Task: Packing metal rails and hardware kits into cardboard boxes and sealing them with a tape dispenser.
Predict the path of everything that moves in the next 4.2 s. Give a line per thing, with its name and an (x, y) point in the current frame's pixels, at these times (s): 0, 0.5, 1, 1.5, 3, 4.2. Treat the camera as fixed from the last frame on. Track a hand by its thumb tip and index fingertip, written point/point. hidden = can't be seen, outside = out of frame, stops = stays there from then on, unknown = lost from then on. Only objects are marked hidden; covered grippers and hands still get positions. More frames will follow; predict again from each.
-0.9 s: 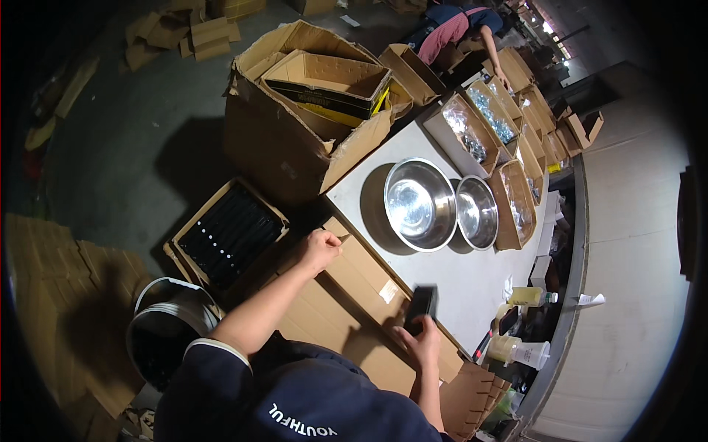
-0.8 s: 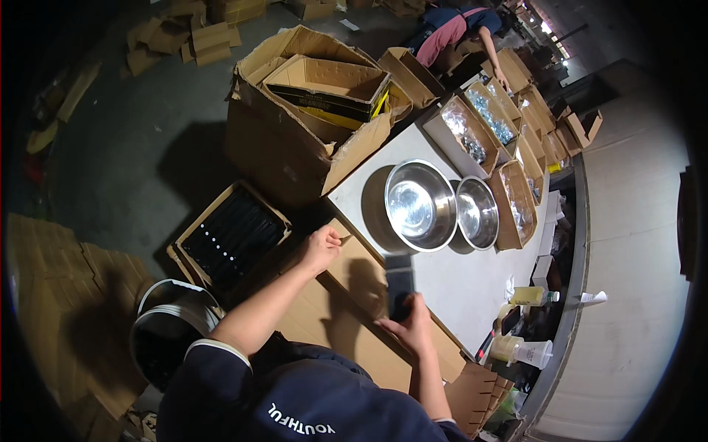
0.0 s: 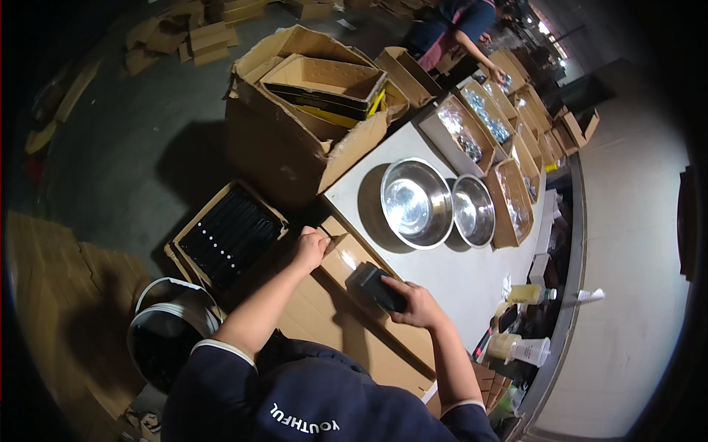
black tape dispenser: (378, 288) (390, 306) (441, 353) (411, 358) (440, 375) (479, 330)
long narrow cardboard box: (371, 298) (371, 301) (387, 319) (417, 347) (389, 366) (345, 342)
left hand: (326, 239)/(323, 232) (340, 250)/(329, 231) (400, 298)/(386, 289) (436, 360)/(450, 342) (416, 356)/(407, 357) (363, 359)/(370, 342)
right hand: (397, 314)/(388, 277) (403, 334)/(397, 297) (452, 364)/(468, 345) (423, 358)/(438, 360) (445, 379)/(445, 371) (448, 342)/(460, 340)

